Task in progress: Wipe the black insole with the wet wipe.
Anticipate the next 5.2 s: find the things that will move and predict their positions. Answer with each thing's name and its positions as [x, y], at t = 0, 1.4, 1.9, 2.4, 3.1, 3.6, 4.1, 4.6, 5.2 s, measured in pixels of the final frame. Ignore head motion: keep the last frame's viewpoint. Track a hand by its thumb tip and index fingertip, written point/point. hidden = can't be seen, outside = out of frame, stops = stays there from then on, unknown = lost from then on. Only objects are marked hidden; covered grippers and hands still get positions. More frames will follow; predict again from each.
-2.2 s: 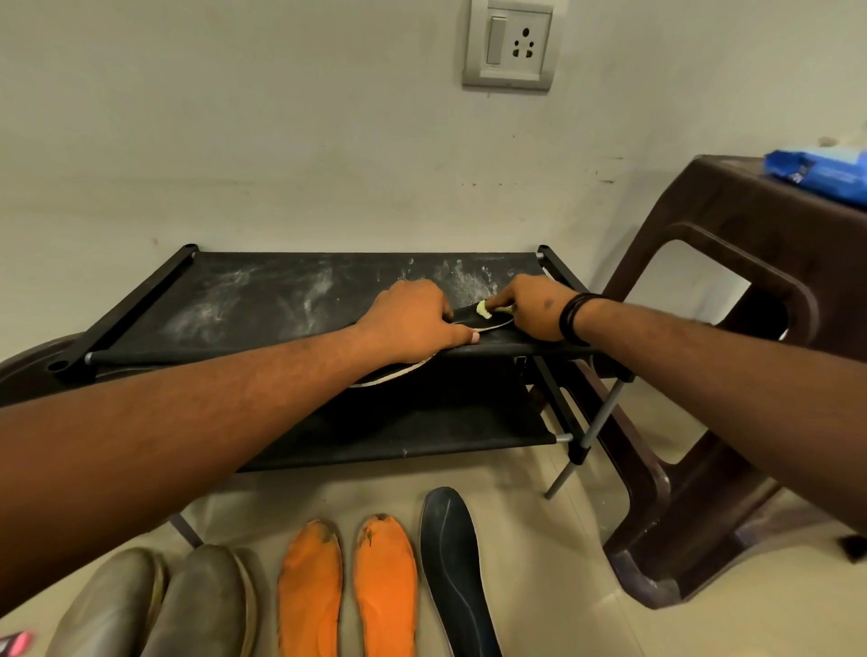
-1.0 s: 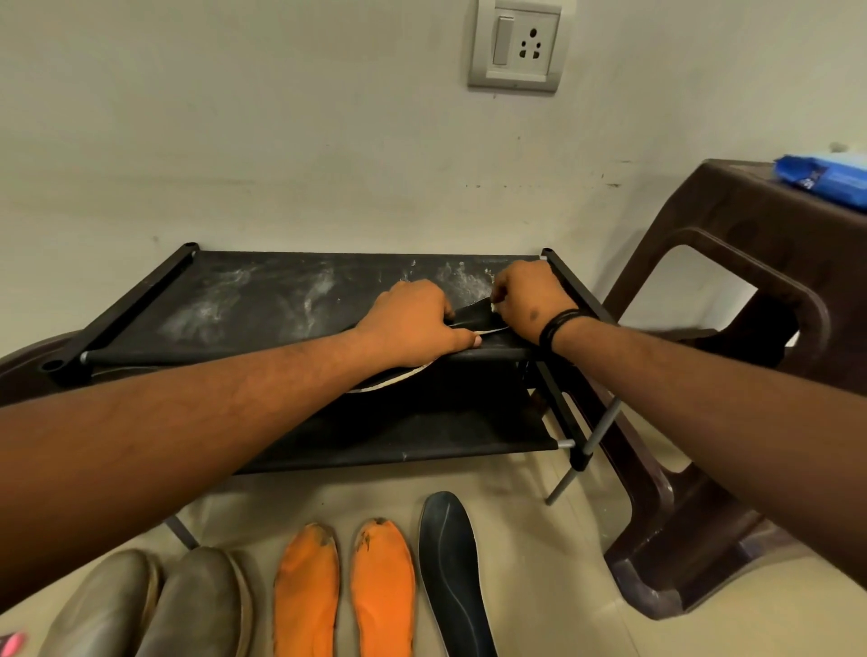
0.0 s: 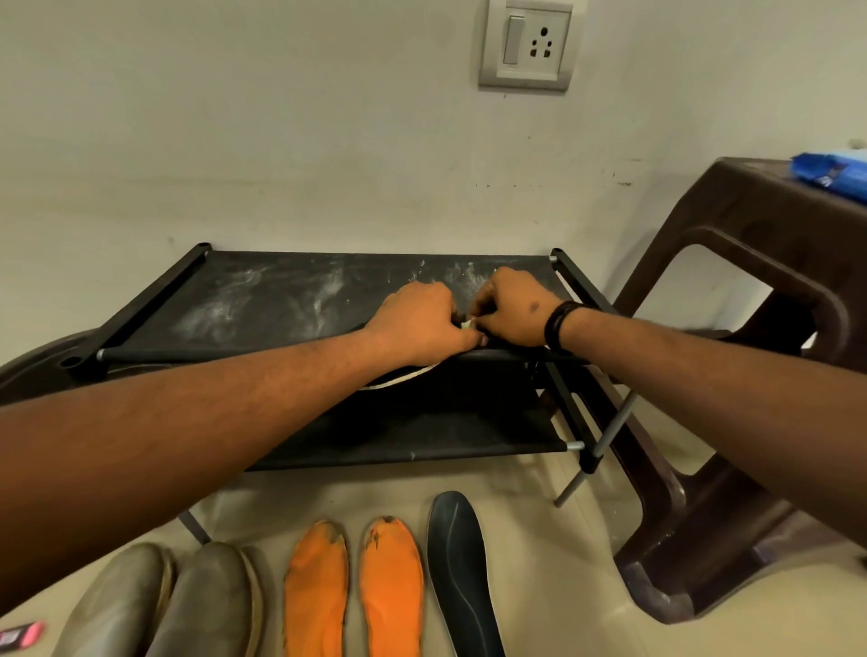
pale green wet wipe: [469, 324] [509, 311] [493, 311] [462, 321] [490, 328] [514, 311] [488, 325] [467, 324] [497, 313]
left hand: [486, 335]/[440, 340] [455, 342]/[443, 323] stops
right hand: [483, 321]/[482, 322] [492, 314]/[499, 315] [482, 313]/[488, 314] [465, 315]/[469, 315] [493, 324]/[494, 327] [510, 305]/[519, 310] [484, 322]/[489, 323] [476, 320]/[484, 320] [497, 313]/[510, 310]

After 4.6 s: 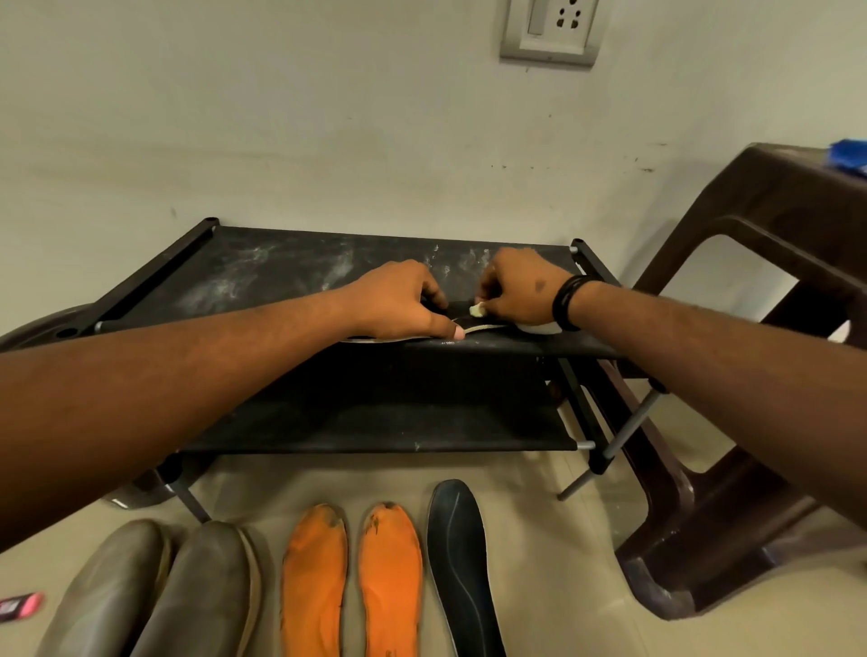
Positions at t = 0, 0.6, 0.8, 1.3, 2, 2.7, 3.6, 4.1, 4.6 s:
black insole: [458, 314] [462, 313] [463, 312] [465, 303] [488, 276] [487, 282] [472, 297] [469, 304] [452, 305]
pale green wet wipe: [478, 310] [509, 300] [513, 302] [562, 300] [547, 280] [578, 340] [493, 302] [490, 294] [460, 325]
left hand: [464, 331]/[450, 313] [466, 332]/[449, 311] [466, 332]/[451, 310] [457, 325]/[475, 253] [481, 267]/[451, 307] [467, 282]/[450, 256] [459, 326]/[454, 307] [458, 326]/[451, 312] [458, 331]/[448, 317]
right hand: [487, 307]/[496, 307] [509, 300]/[523, 297] [508, 300]/[514, 297] [513, 268]/[520, 279] [528, 260]/[534, 270] [549, 297]/[552, 297] [491, 304]/[484, 308] [487, 296]/[484, 299] [471, 315]/[469, 320]

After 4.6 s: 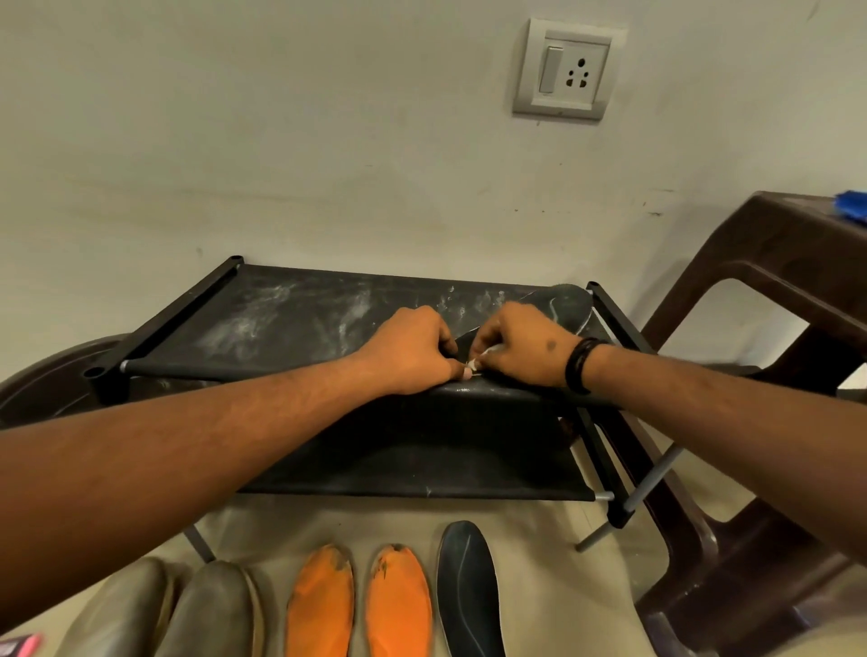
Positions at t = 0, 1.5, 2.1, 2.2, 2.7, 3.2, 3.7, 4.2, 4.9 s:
black insole: [466, 344] [482, 346] [488, 345] [479, 347] [486, 347] [478, 352] [485, 354] stops
pale green wet wipe: [474, 364] [503, 327] [530, 334] [497, 354] [505, 325] [612, 340] [508, 352] [503, 355] [524, 360]
left hand: [472, 371]/[462, 356] [470, 368]/[454, 365] [472, 368]/[457, 367] [470, 368]/[455, 367] [474, 369]/[462, 342] [445, 350]/[435, 336] [500, 374]/[486, 344] [501, 378]/[478, 362] [500, 379]/[480, 358]
right hand: [485, 355]/[483, 359] [499, 325]/[497, 324] [524, 336]/[518, 337] [500, 350]/[495, 354] [495, 319]/[495, 320] [563, 319]/[559, 320] [515, 337]/[510, 341] [512, 345]/[505, 345] [521, 344]/[522, 348]

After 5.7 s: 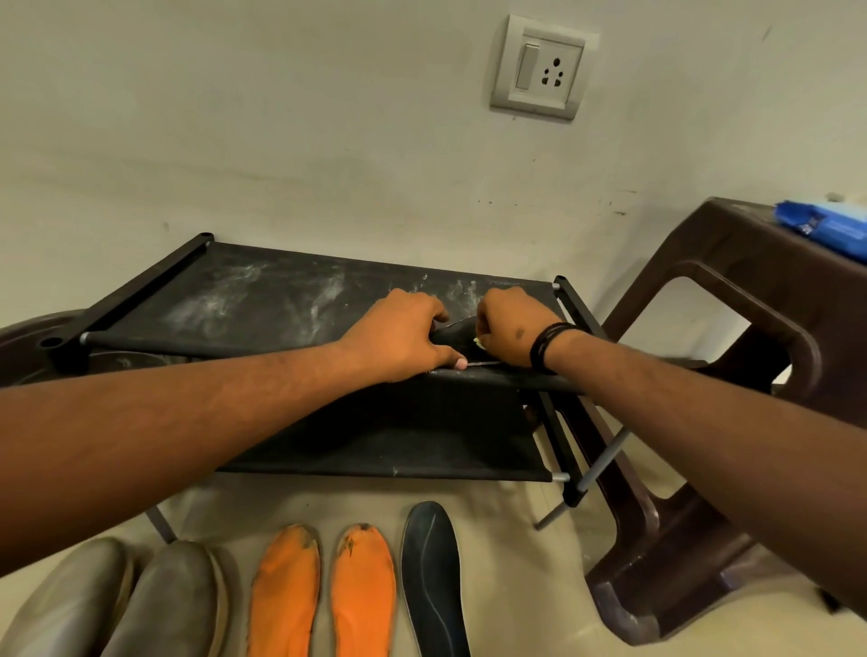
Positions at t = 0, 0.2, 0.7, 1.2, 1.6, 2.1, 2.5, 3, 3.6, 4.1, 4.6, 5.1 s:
black insole: [452, 337] [449, 336] [438, 333] [439, 328] [450, 336] [449, 333] [460, 334] [459, 335] [457, 335] [428, 337] [443, 344] [441, 346]
pale green wet wipe: [480, 343] [474, 337] [498, 366] [444, 337] [494, 335] [481, 353] [516, 336] [524, 337] [496, 350] [493, 356] [459, 334] [449, 334]
left hand: [467, 361]/[448, 320] [470, 358]/[450, 302] [469, 352]/[447, 294] [470, 354]/[446, 298] [467, 352]/[446, 297] [466, 352]/[444, 296] [468, 351]/[445, 298] [465, 355]/[449, 316] [466, 359]/[438, 320] [413, 317]/[420, 307] [430, 356]/[438, 351] [435, 355]/[427, 354]
right hand: [482, 334]/[480, 335] [478, 332]/[475, 336] [465, 334]/[463, 336] [462, 326]/[459, 325] [486, 329]/[481, 330] [490, 336]/[486, 339] [517, 325]/[516, 329] [526, 328]/[523, 334] [499, 336]/[499, 341] [486, 342]/[481, 346] [464, 325]/[456, 326] [453, 328]/[445, 326]

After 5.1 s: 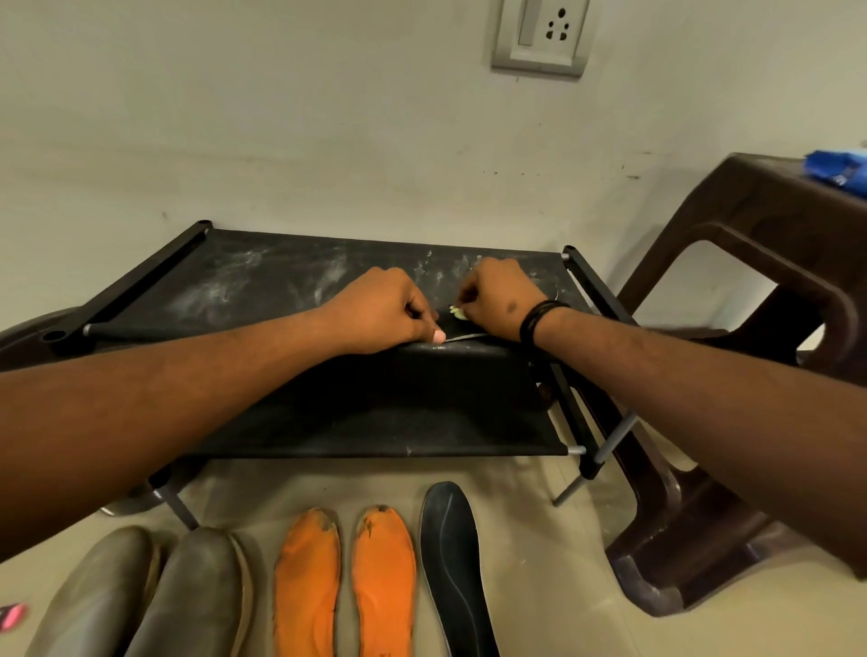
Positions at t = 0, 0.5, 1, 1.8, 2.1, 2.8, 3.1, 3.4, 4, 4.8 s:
pale green wet wipe: [458, 313] [465, 306] [474, 307] [442, 329] [445, 320] [480, 309] [507, 324] [486, 307] [479, 306] [472, 306]
left hand: [444, 335]/[436, 334] [473, 337]/[422, 339] [475, 357]/[428, 335] [468, 358]/[413, 339] [468, 357]/[412, 339] [472, 354]/[424, 331] stops
right hand: [461, 306]/[453, 305] [468, 297]/[460, 299] [479, 303]/[469, 305] [458, 322]/[438, 323] [460, 323]/[461, 321] [515, 309]/[478, 309] [538, 304]/[490, 324] [529, 305]/[486, 309] [525, 300]/[475, 311] [492, 304]/[459, 313]

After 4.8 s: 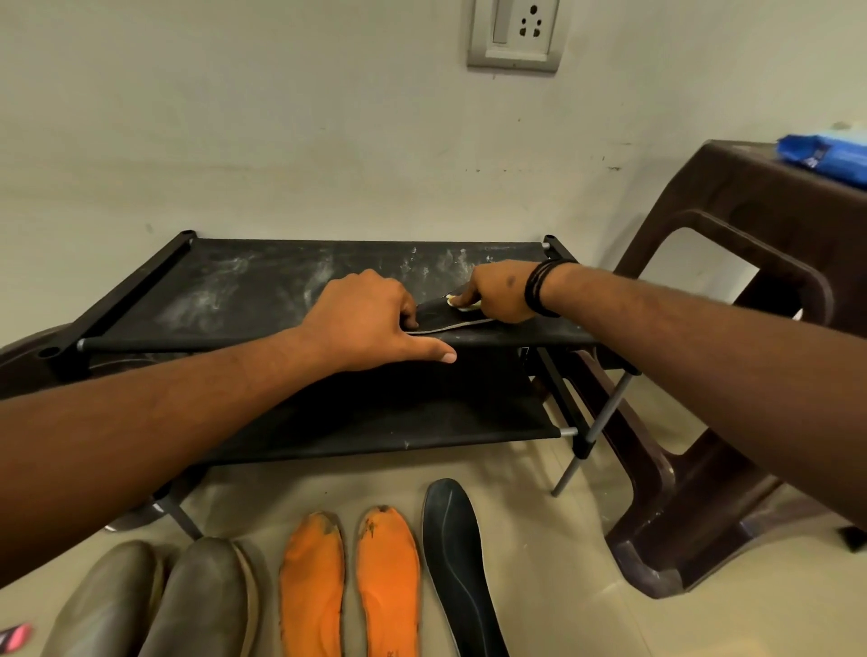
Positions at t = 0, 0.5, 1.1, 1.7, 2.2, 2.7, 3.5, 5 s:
black insole: [436, 314] [435, 307] [450, 308] [453, 308] [453, 306] [454, 307] [453, 309] [468, 300]
pale green wet wipe: [461, 303] [470, 325] [515, 314] [520, 322] [518, 323] [523, 308] [517, 303] [524, 255]
left hand: [459, 350]/[411, 328] [461, 349]/[411, 331] [459, 350]/[413, 328] [459, 348]/[412, 329] [459, 348]/[413, 330] [460, 348]/[411, 332] [461, 348]/[410, 331] [475, 311]/[431, 305]
right hand: [480, 300]/[449, 310] [497, 300]/[451, 319] [532, 296]/[482, 317] [541, 301]/[500, 318] [540, 296]/[499, 315] [540, 291]/[503, 308] [527, 295]/[492, 309] [555, 265]/[533, 287]

